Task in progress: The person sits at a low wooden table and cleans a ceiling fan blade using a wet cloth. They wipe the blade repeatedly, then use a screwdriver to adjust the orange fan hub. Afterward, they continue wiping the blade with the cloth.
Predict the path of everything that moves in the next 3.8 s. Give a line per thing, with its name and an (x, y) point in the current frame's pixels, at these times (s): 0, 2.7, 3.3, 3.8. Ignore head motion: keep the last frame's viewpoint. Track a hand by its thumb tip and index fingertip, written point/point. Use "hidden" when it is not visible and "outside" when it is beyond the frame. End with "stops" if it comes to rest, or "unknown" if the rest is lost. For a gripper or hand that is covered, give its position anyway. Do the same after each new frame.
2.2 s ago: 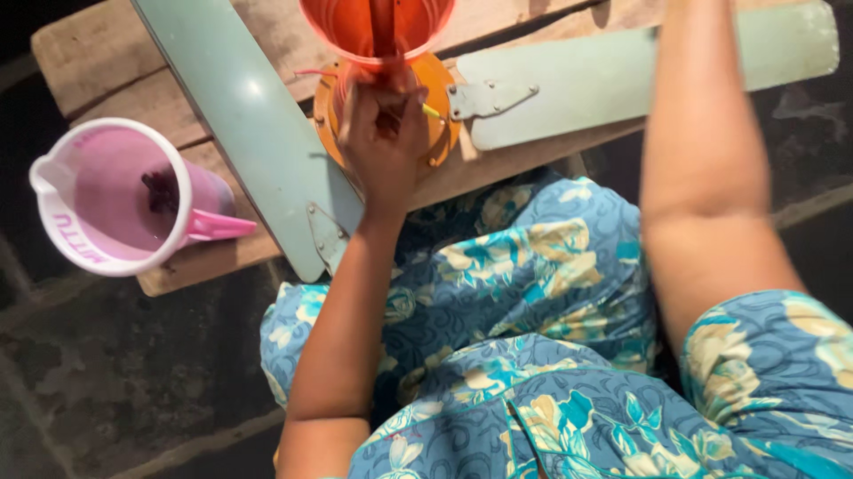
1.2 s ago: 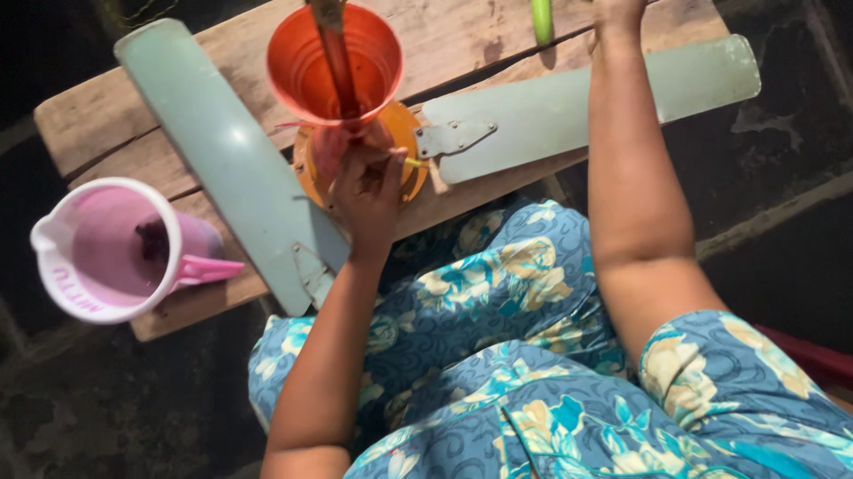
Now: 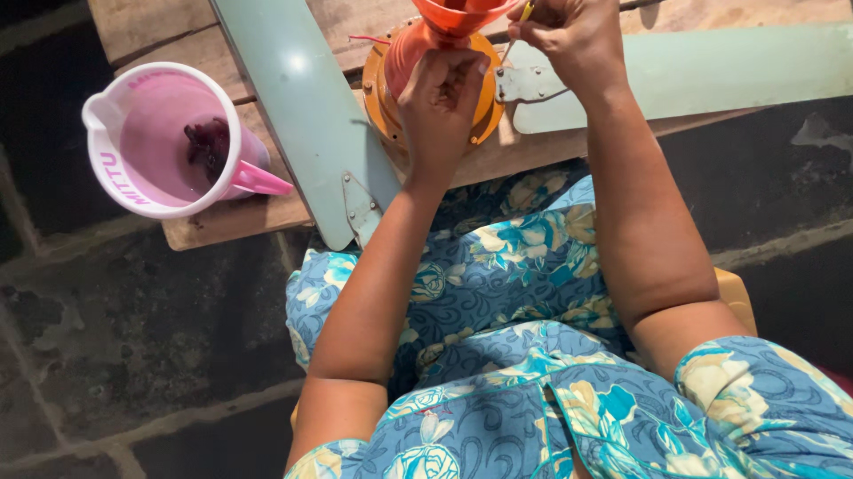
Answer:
yellow-handled screwdriver: (525, 16) hidden hidden (493, 45)
left hand: (481, 64)/(474, 58) (477, 50)/(479, 32) (484, 49)/(473, 46) (483, 45)/(474, 40)

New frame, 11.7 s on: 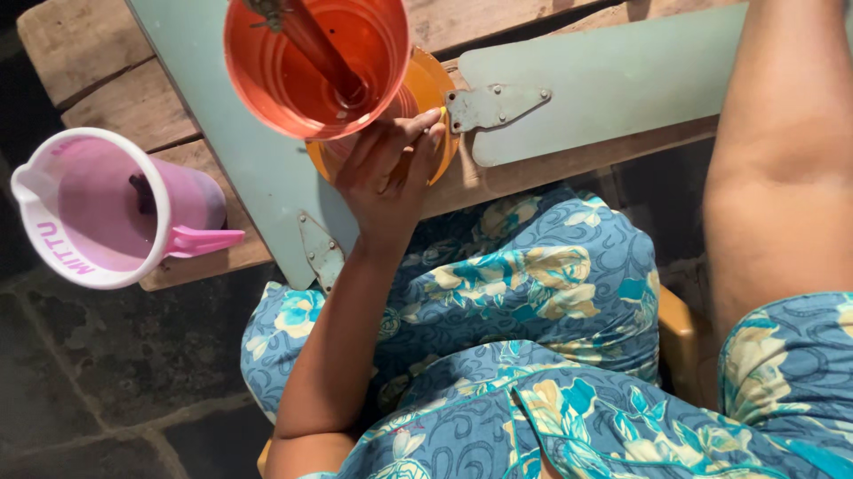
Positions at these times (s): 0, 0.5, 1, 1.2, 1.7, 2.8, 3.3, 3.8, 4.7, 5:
yellow-handled screwdriver: (441, 113) (437, 136) (418, 192) (413, 206) (458, 209) (434, 218) (434, 218) (436, 216) outside outside
left hand: (435, 129)/(430, 112) (431, 138)/(428, 121) (411, 163)/(403, 146) (416, 207)/(410, 190) (426, 429)/(408, 429) outside (330, 356)/(272, 355) (417, 213)/(414, 188) (413, 226)/(400, 195) (413, 224)/(402, 194)

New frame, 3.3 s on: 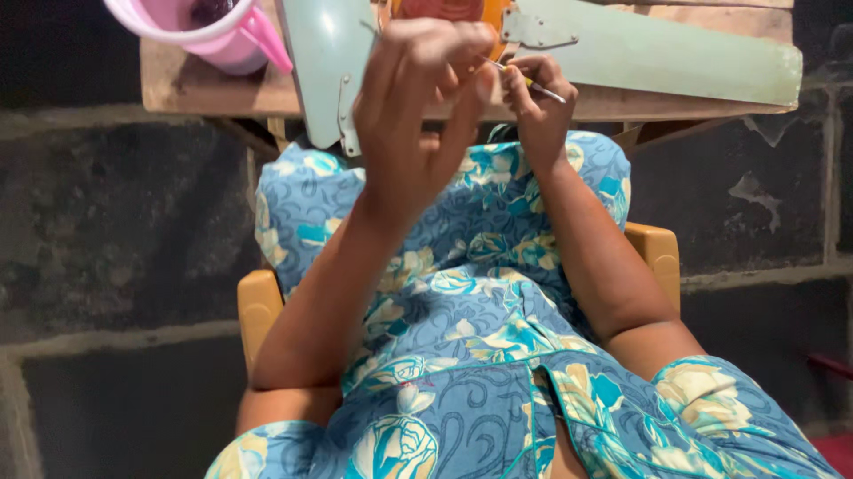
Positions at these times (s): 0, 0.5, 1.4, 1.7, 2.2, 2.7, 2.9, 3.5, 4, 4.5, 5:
yellow-handled screwdriver: (528, 82) (533, 77) outside outside outside outside stops
pale green fan blade: (653, 56) (653, 56) (653, 56) (653, 56) (653, 56) (669, 69) (711, 62) (532, 49) outside outside outside
left hand: (481, 87)/(465, 25) (489, 98)/(498, 70) (492, 99)/(498, 57) (490, 99)/(497, 60) (476, 101)/(482, 67) (443, 119)/(448, 90) (436, 131)/(442, 105) (414, 130)/(413, 76) (383, 54)/(376, 35) (361, 48)/(356, 36) (362, 43)/(339, 34)
right hand: (510, 71)/(511, 71) (540, 76)/(535, 70) outside (672, 5)/(685, 5) (673, 54)/(651, 70) (612, 68)/(602, 68) (629, 74)/(632, 63) (601, 88)/(592, 57) (469, 42)/(459, 34) (452, 48)/(450, 39) outside

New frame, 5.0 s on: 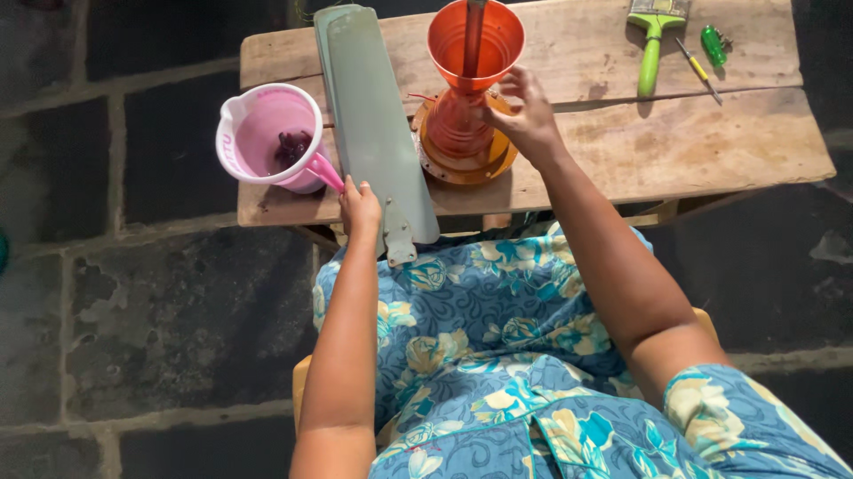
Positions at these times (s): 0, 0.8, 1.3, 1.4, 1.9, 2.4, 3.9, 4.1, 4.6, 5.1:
pale green fan blade: (375, 130) (377, 112) (377, 112) (377, 112) (373, 116) (399, 110) (341, 106) stops
orange fan hub: (464, 117) (470, 97) (496, 107) (515, 104) (603, 91) (606, 89) (531, 82) stops
pink plastic mug: (276, 137) (276, 137) (276, 137) (276, 137) (276, 137) (276, 137) (266, 120) (276, 117) (361, 121) (349, 119)
dark wet cloth: (292, 148) (292, 148) (292, 148) (292, 148) (292, 148) (292, 148) (292, 148) (292, 148) (348, 134) (344, 131)
left hand: (364, 183)/(347, 177) (382, 182)/(352, 171) (390, 179)/(352, 158) (396, 182)/(352, 158) (406, 187)/(344, 154) (425, 181)/(372, 135) (307, 135)/(264, 128) (315, 133)/(292, 141) (328, 153)/(317, 111) (315, 151)/(290, 115)
right hand: (475, 108)/(499, 73) (447, 62)/(449, 53) (495, 78)/(494, 76) (522, 69)/(525, 64) (660, 28)/(673, 25) (664, 19)/(669, 11) (454, 169)/(458, 131) (454, 150)/(456, 132) (361, 129)/(351, 121) (413, 101)/(409, 95)

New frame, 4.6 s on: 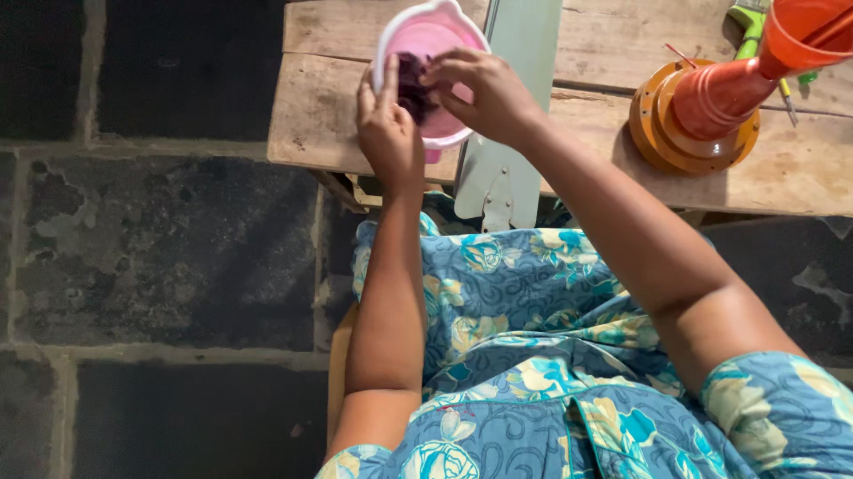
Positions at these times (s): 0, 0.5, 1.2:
dark wet cloth: (413, 88) (417, 86) (427, 118)
left hand: (390, 108)/(391, 54) (374, 103)/(357, 51) (389, 98)/(383, 51)
right hand: (441, 90)/(432, 76) (518, 71)/(515, 62) (438, 132)/(436, 123)

